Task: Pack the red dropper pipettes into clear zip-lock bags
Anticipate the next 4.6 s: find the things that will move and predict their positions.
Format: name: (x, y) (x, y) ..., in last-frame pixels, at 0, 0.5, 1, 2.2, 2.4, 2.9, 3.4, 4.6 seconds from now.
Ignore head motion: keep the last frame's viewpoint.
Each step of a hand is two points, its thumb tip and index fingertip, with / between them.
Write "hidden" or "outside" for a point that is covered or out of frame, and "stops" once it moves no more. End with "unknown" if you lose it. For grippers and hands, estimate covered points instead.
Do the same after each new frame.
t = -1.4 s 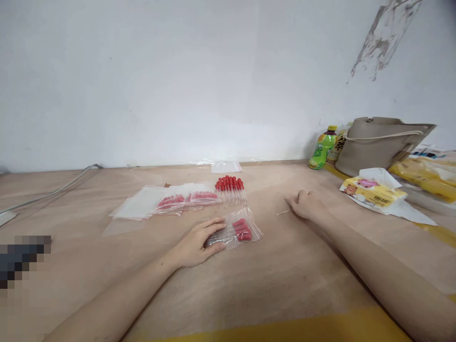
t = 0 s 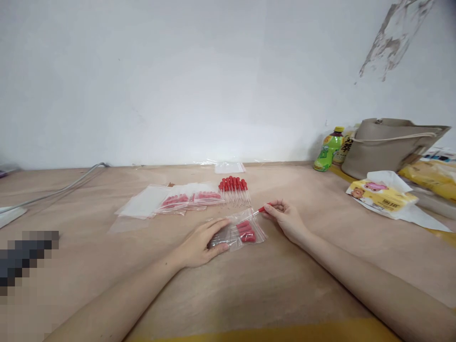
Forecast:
clear zip-lock bag: (237, 231) (238, 231) (236, 231) (236, 233) (235, 233) (237, 233) (238, 232) (269, 194)
red dropper pipette: (255, 214) (248, 221) (243, 220) hidden hidden hidden hidden hidden
left hand: (228, 246)/(233, 221) (228, 246)/(233, 221) (228, 247)/(231, 221) (228, 248)/(233, 223) (227, 249)/(234, 224) (228, 251)/(238, 227) (227, 250)/(236, 228) (144, 190)/(150, 191)
right hand: (266, 206)/(271, 206) (257, 221)/(259, 218) (249, 215)/(250, 213) (248, 217)/(248, 222) (247, 217)/(243, 220) (248, 216)/(253, 221) (245, 222)/(243, 223) (271, 195)/(275, 195)

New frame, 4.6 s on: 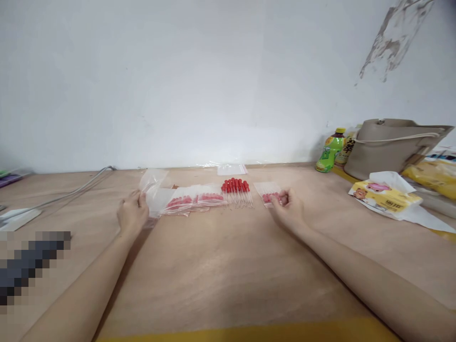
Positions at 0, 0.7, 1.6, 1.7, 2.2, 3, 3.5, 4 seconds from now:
clear zip-lock bag: (152, 187) (238, 233) stops
red dropper pipette: hidden (247, 194) (259, 209) (258, 208) (242, 222) (232, 229) stops
red dropper pipette: hidden hidden (254, 193) (254, 193) (254, 193) (254, 193) (258, 188) (263, 208)
left hand: (150, 192)/(155, 192) (227, 245)/(230, 224) (228, 246)/(231, 224) (228, 246)/(231, 224) (229, 246)/(233, 227) (227, 245)/(228, 227) (227, 244)/(227, 239) (227, 244)/(225, 241)
right hand: (273, 196)/(277, 196) (245, 191)/(248, 194) (265, 205)/(266, 207) (263, 209)/(265, 210) (252, 235)/(249, 234) (260, 196)/(260, 196) (257, 191)/(260, 179) (263, 207)/(270, 198)

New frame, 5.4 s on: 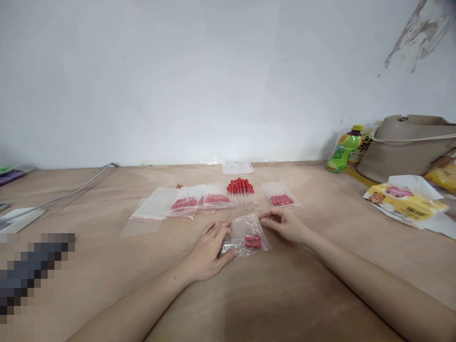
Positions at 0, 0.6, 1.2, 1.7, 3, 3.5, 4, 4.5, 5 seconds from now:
red dropper pipette: hidden (251, 188) (278, 209) (258, 234) (240, 237) (240, 237) (240, 237) hidden hidden
red dropper pipette: hidden hidden hidden hidden (253, 193) (257, 188) (273, 210) (251, 229) (239, 233)
left hand: (235, 251)/(235, 235) (235, 251)/(231, 246) (235, 251)/(238, 228) (235, 251)/(238, 227) (236, 254)/(236, 238) (236, 253)/(234, 240) (236, 253)/(237, 228) (235, 253)/(237, 226) (235, 253)/(236, 232)
right hand: (262, 221)/(259, 220) (245, 180)/(247, 184) (284, 190)/(285, 197) (268, 232)/(268, 230) (252, 192)/(254, 194) (256, 184)/(258, 189) (274, 204)/(281, 200) (261, 228)/(257, 225) (257, 219)/(256, 223)

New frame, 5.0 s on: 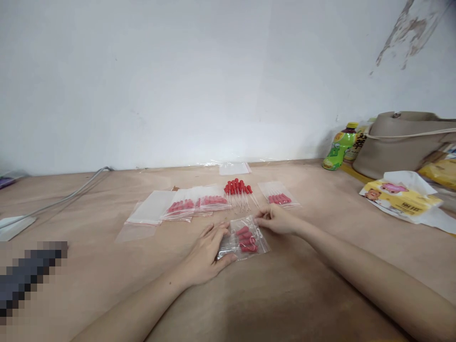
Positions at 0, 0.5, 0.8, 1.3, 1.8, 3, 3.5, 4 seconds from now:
clear zip-lock bag: (242, 238) (242, 238) (242, 239) (243, 238) (243, 238) (241, 239) (243, 238) (262, 195)
red dropper pipette: hidden (253, 193) (259, 193) (269, 210) (263, 217) (241, 229) hidden hidden
left hand: (234, 256)/(234, 234) (235, 256)/(233, 228) (234, 256)/(234, 230) (234, 256)/(230, 242) (234, 257)/(231, 243) (234, 255)/(235, 227) (234, 255)/(236, 228) (228, 241)/(228, 221)
right hand: (255, 219)/(254, 224) (248, 195)/(249, 191) (255, 186)/(254, 189) (271, 205)/(279, 201) (269, 210)/(273, 209) (253, 226)/(253, 227) (253, 217)/(252, 219) (277, 187)/(272, 191)

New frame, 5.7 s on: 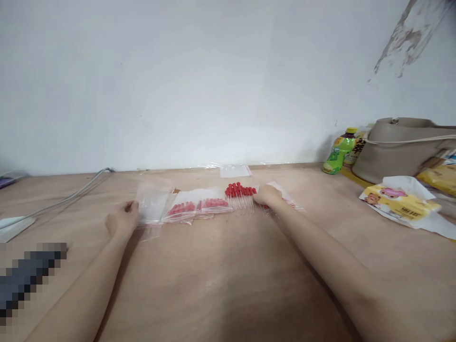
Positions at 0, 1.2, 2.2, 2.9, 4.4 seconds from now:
clear zip-lock bag: (152, 200) (240, 250) (241, 243) (241, 240) (239, 236)
red dropper pipette: (256, 199) (274, 219) (273, 220) (255, 237) (249, 242)
left hand: (137, 203)/(135, 204) (238, 266)/(246, 243) (241, 258)/(242, 236) (241, 256)/(242, 234) (235, 258)/(240, 236)
right hand: (255, 197)/(258, 195) (275, 209)/(277, 201) (280, 209)/(280, 205) (267, 230)/(269, 226) (255, 236)/(259, 238)

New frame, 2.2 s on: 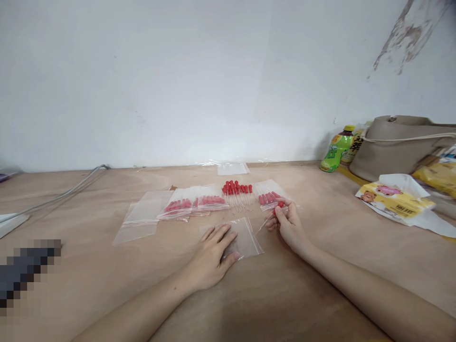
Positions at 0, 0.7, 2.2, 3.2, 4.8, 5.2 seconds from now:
clear zip-lock bag: (237, 240) (237, 237) (234, 233) (237, 229) (240, 234) (241, 235)
red dropper pipette: (269, 218) (251, 234) (245, 239) (242, 237) (243, 248) (243, 248)
red dropper pipette: hidden hidden hidden hidden (251, 189) (212, 184)
left hand: (237, 255)/(238, 233) (237, 253)/(238, 231) (230, 255)/(236, 234) stops
right hand: (276, 207)/(277, 202) (263, 227)/(265, 224) (251, 233)/(255, 235) (260, 225)/(258, 217) (251, 185)/(252, 192) (247, 196)/(250, 200)

